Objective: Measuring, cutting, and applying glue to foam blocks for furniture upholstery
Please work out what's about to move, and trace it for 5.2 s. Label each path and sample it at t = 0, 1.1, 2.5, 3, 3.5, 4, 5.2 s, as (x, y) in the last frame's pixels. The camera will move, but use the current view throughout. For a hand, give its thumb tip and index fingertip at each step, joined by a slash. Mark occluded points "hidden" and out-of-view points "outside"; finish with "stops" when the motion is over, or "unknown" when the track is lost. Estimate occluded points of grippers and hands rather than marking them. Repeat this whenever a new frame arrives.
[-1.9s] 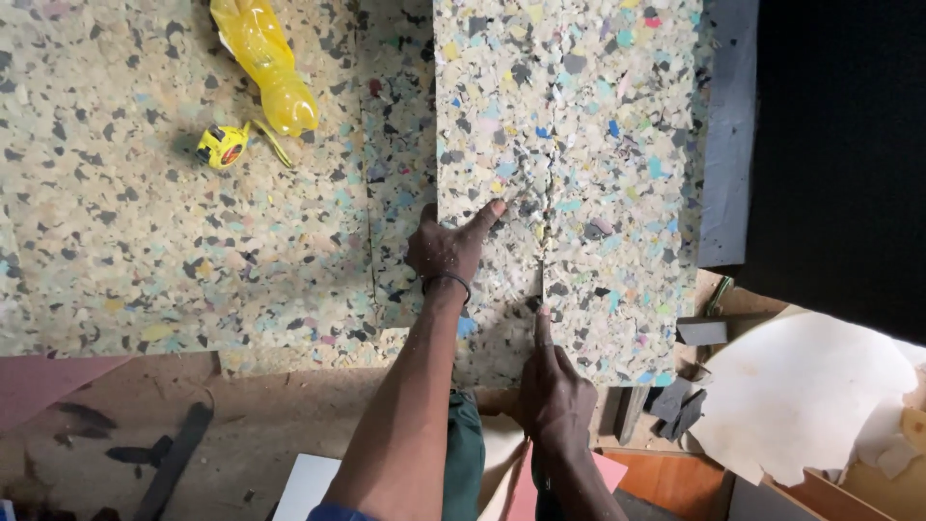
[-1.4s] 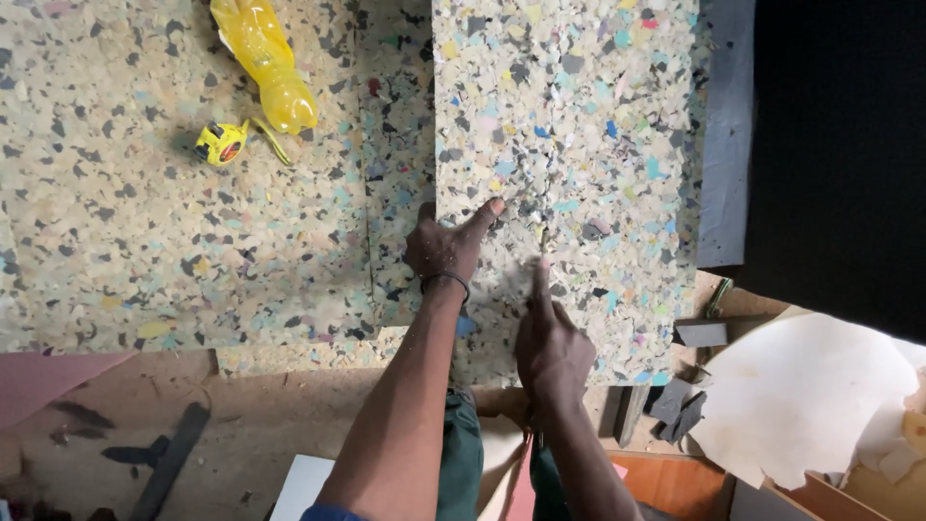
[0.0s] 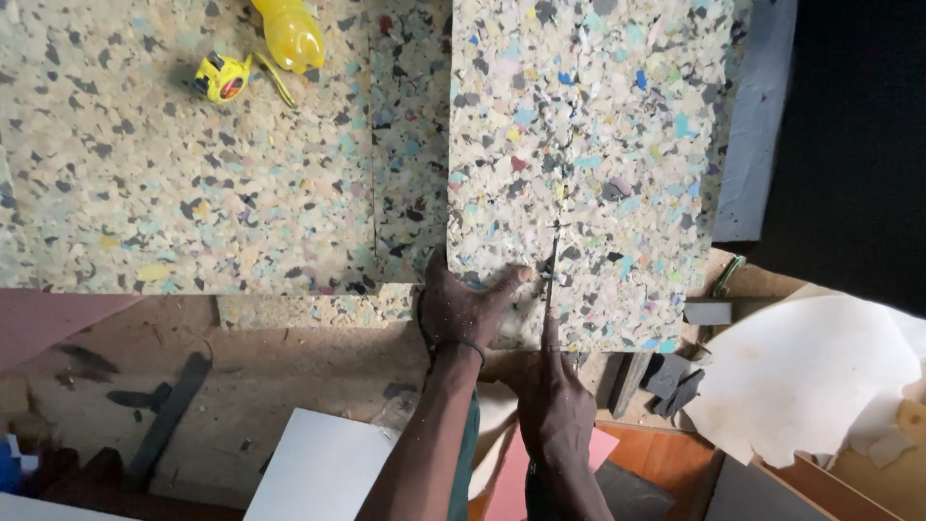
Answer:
thick speckled foam block: (579, 159) (581, 160) (570, 158) (583, 148) (590, 142) (602, 79) hidden
long thin knife: (551, 278) (554, 242) (534, 286) (553, 300) (530, 344) (642, 324) outside
left hand: (527, 263)/(452, 238) (515, 251)/(453, 239) (502, 253)/(447, 237) (499, 258)/(447, 234) (508, 262)/(448, 240) (535, 97)/(444, 109) (658, 284)/(380, 32)
right hand: (530, 380)/(554, 315) (530, 321)/(539, 270) (530, 364)/(537, 301) (524, 401)/(550, 344) (525, 426)/(529, 376) (633, 413)/(633, 379) unknown

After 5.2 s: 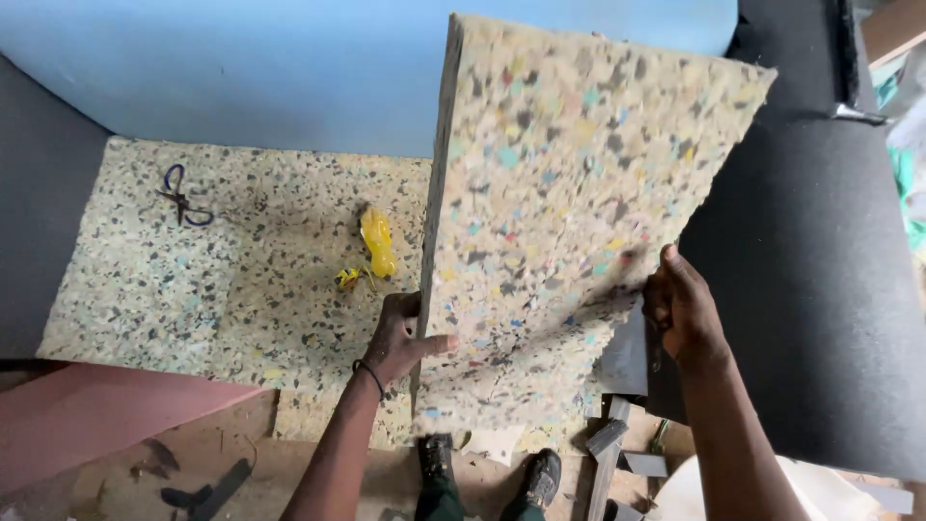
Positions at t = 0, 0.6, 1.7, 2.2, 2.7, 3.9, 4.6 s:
thick speckled foam block: (557, 217) (546, 290) (547, 250) (559, 261) (541, 250) (531, 244) (543, 245)
long thin knife: (655, 347) (671, 206) (562, 315) (532, 145) (533, 268) (532, 278) (539, 325)
left hand: (460, 334)/(419, 284) (474, 359)/(415, 196) (518, 268)/(491, 175) (527, 267)/(504, 187) (492, 235)/(502, 168) (495, 201)/(507, 136) (550, 228)/(540, 159)
right hand: (669, 242)/(664, 276) (684, 312)/(663, 328) (562, 456)/(575, 373) (561, 266)/(532, 205) (537, 395)/(540, 318) (541, 398)/(539, 330) (533, 436)/(535, 427)

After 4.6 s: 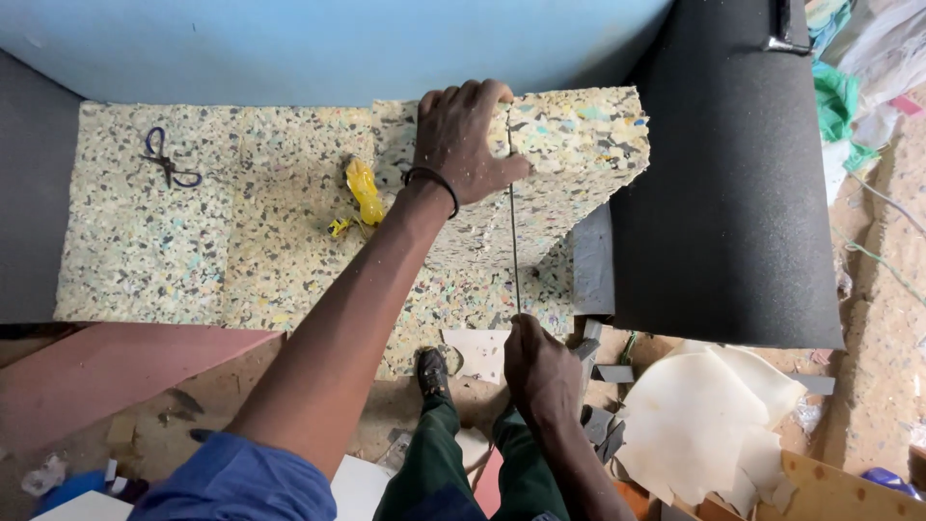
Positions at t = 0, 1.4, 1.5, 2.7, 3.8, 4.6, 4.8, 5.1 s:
thick speckled foam block: (514, 177) (504, 169) (497, 165) (498, 158) (498, 158) (512, 155) stops
long thin knife: (515, 246) (500, 228) (498, 243) (501, 246) (491, 246) (501, 181) (497, 225) (496, 227)
left hand: (519, 162)/(508, 104) (505, 131)/(503, 90) (502, 135)/(499, 92) (518, 117)/(493, 83) (475, 98)/(476, 98) (496, 115)/(494, 112) (499, 108)/(490, 113) (500, 121)/(500, 111)
right hand: (513, 331)/(515, 326) (504, 266)/(502, 293) (507, 302)/(510, 320) (504, 312)/(505, 316) (491, 300)/(491, 320) (502, 208)/(498, 216) (502, 267)/(498, 280) (494, 257)/(493, 278)

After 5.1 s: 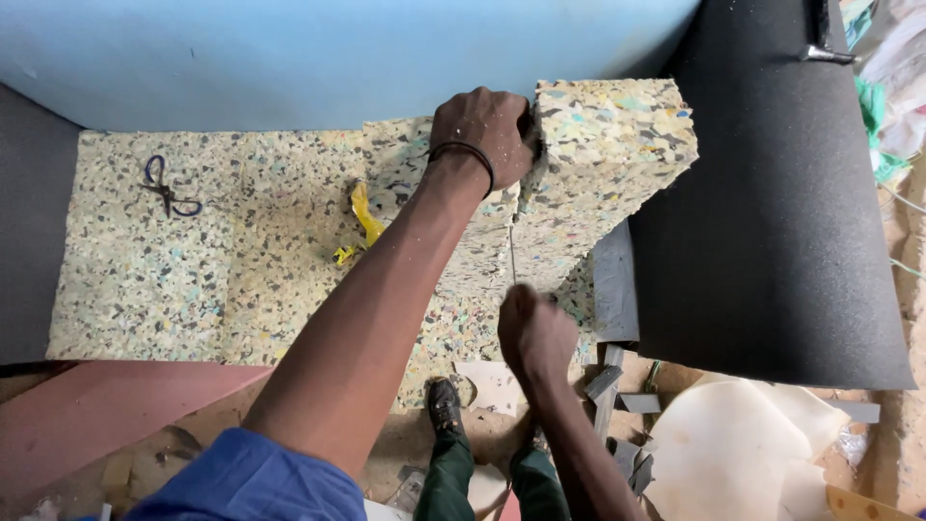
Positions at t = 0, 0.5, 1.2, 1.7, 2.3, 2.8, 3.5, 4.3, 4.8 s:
thick speckled foam block: (532, 185) (530, 193) (531, 193) (536, 201) (515, 193) (527, 184) (528, 181) (526, 172) (532, 169)
long thin knife: (514, 256) (515, 287) (512, 288) (516, 290) (502, 272) (504, 220) (510, 255) (513, 292) (515, 285)
left hand: (518, 142)/(518, 131) (521, 144)/(513, 143) (513, 144)/(504, 150) (534, 193)/(513, 136) (509, 176)/(477, 153) (508, 166)/(498, 170) (506, 157)/(499, 151) (522, 154)/(498, 143) (510, 139)/(496, 138)
right hand: (513, 290)/(512, 313) (515, 346)/(518, 359) (511, 348)/(512, 351) (524, 349)/(522, 336) (511, 331)/(512, 346) (502, 256)/(502, 278) (513, 288)/(512, 312) (521, 361)/(519, 356) (517, 338)/(521, 358)

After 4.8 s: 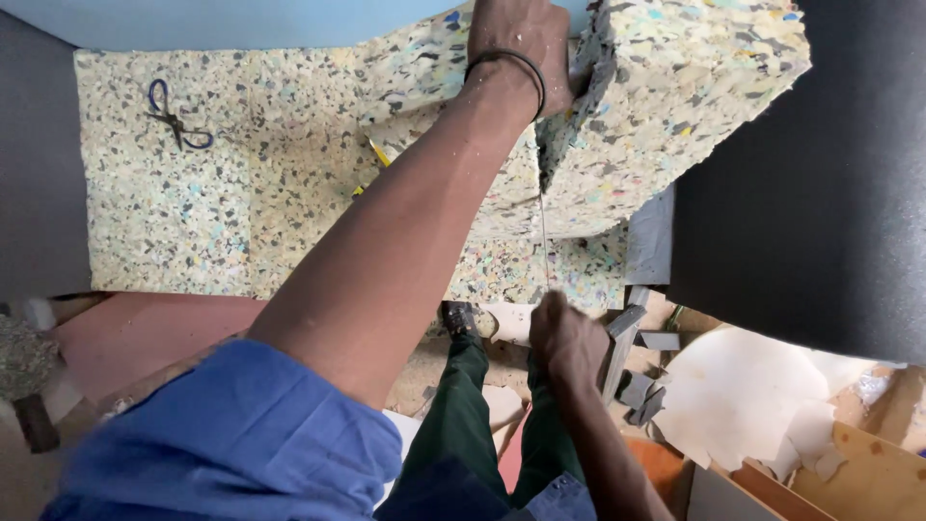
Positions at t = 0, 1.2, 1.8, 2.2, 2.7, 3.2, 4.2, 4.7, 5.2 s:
thick speckled foam block: (576, 116) (588, 102) (599, 89) (583, 99) (594, 93) (591, 99) (594, 98) (577, 106) (578, 108)
long thin knife: (546, 243) (545, 237) (546, 241) (546, 244) (548, 229) (544, 242) (541, 202) (538, 180) (537, 222)
left hand: (551, 76)/(536, 77) (541, 109)/(539, 106) (573, 142)/(568, 137) (562, 137)/(544, 131) (577, 124)/(544, 112) (552, 94)/(550, 98) (574, 123)/(566, 91) (557, 122)/(536, 111) (564, 114)/(532, 93)
right hand: (546, 299)/(548, 319) (550, 321)/(552, 326) (551, 223)/(555, 224) (550, 308)/(550, 318) (556, 285)/(551, 303) (548, 314)/(553, 315) (553, 197)/(548, 215) (542, 197)/(536, 227) (534, 260)/(533, 278)

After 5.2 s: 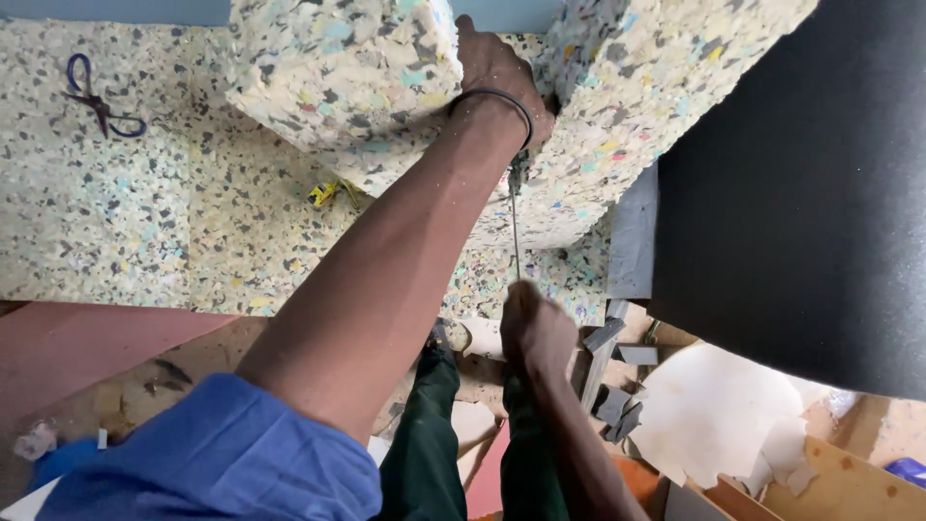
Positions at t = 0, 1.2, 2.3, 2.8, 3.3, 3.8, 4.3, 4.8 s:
thick speckled foam block: (564, 109) (573, 116) (572, 129) (572, 132) (571, 122) (564, 126) (569, 119) (559, 123)
long thin knife: (515, 239) (516, 255) (514, 224) (518, 259) (512, 278) (509, 246) (507, 203) (502, 269)
left hand: (549, 115)/(512, 89) (560, 108)/(528, 140) (552, 133)/(536, 127) (570, 123)/(519, 141) (560, 119)/(513, 135) (562, 121)/(508, 140) (566, 124)/(513, 140) (535, 132)/(511, 141)
right hand: (511, 283)/(510, 302) (515, 319)/(518, 322) (514, 260)/(511, 277) (514, 315)/(519, 332) (516, 348)/(519, 340) (512, 287)/(511, 304) (506, 226)/(500, 247) (504, 323)/(506, 329)

